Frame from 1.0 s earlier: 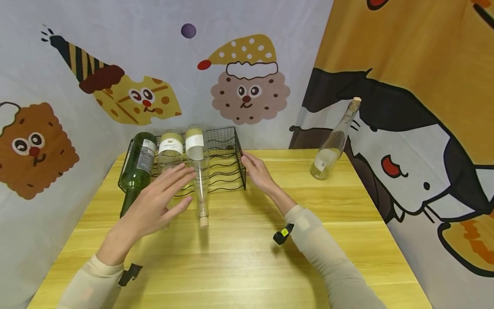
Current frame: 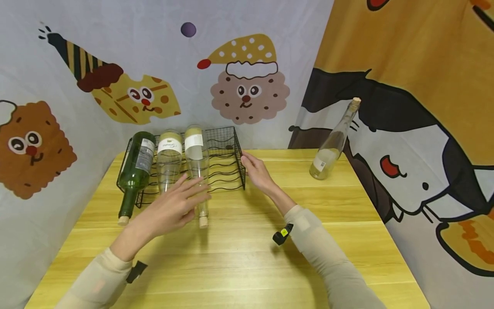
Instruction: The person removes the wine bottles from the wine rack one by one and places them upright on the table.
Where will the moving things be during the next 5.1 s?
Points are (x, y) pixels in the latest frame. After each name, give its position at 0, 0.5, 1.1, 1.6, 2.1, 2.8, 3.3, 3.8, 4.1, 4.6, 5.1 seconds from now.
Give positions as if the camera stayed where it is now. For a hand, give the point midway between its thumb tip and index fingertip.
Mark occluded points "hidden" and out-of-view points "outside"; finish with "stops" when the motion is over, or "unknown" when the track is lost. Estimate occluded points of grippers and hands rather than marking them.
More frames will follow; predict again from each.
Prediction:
clear glass wine bottle with cork: (198, 167) (198, 167) (198, 166) (198, 166) (199, 167) (199, 162) (198, 155) (196, 149) (196, 146) (192, 143) (190, 144)
left hand: (203, 202) (205, 207) (206, 213) (207, 211) (208, 209) (205, 195) (202, 181) (197, 159) (196, 151) (187, 140) (179, 139)

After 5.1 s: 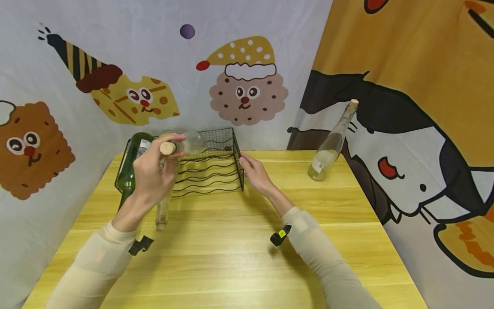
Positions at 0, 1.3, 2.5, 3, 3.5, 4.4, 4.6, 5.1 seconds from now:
clear glass wine bottle with cork: (188, 144) (192, 164) (218, 202) (223, 209) (225, 213) (227, 211) stops
left hand: (177, 140) (177, 156) (212, 182) (221, 188) (226, 191) (232, 182) (232, 179) (233, 177)

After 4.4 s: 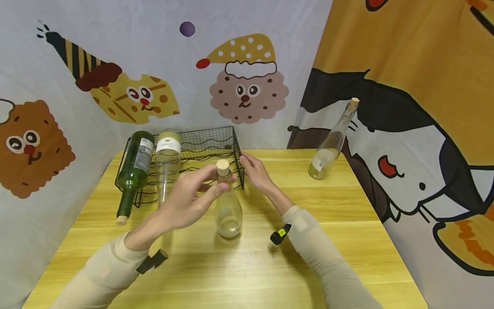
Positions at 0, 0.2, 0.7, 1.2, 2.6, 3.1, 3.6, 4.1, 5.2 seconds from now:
left hand: (232, 181) (232, 178) (234, 176) (234, 174) (183, 154) (158, 150) (135, 147) (113, 151) (115, 169)

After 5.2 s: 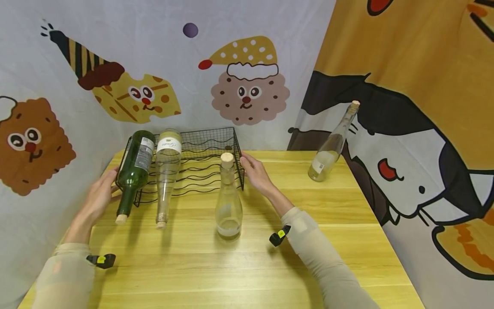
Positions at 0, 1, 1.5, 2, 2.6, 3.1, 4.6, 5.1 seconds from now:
left hand: (116, 168) (126, 171) (124, 172) stops

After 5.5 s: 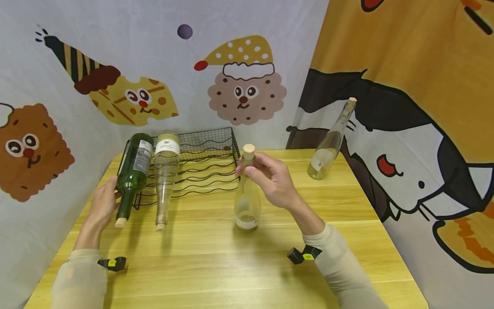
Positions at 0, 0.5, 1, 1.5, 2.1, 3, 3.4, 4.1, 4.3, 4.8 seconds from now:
clear glass wine bottle with cork: (247, 197) (263, 186) (279, 170) (293, 160) (302, 151) (307, 147) stops
right hand: (244, 166) (265, 152) (286, 135) (302, 122) (314, 112) (319, 106) stops

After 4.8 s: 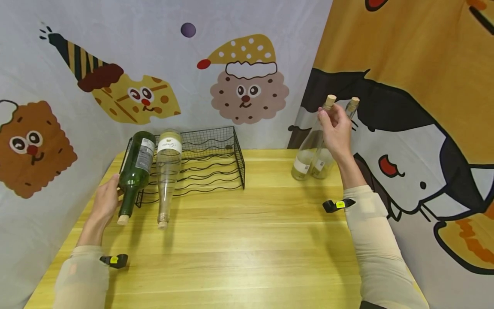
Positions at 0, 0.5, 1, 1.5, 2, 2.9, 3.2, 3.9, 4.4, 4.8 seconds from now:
right hand: (325, 106) (331, 104) (338, 104) (329, 109) (303, 117) (259, 139) (252, 145) (246, 151) stops

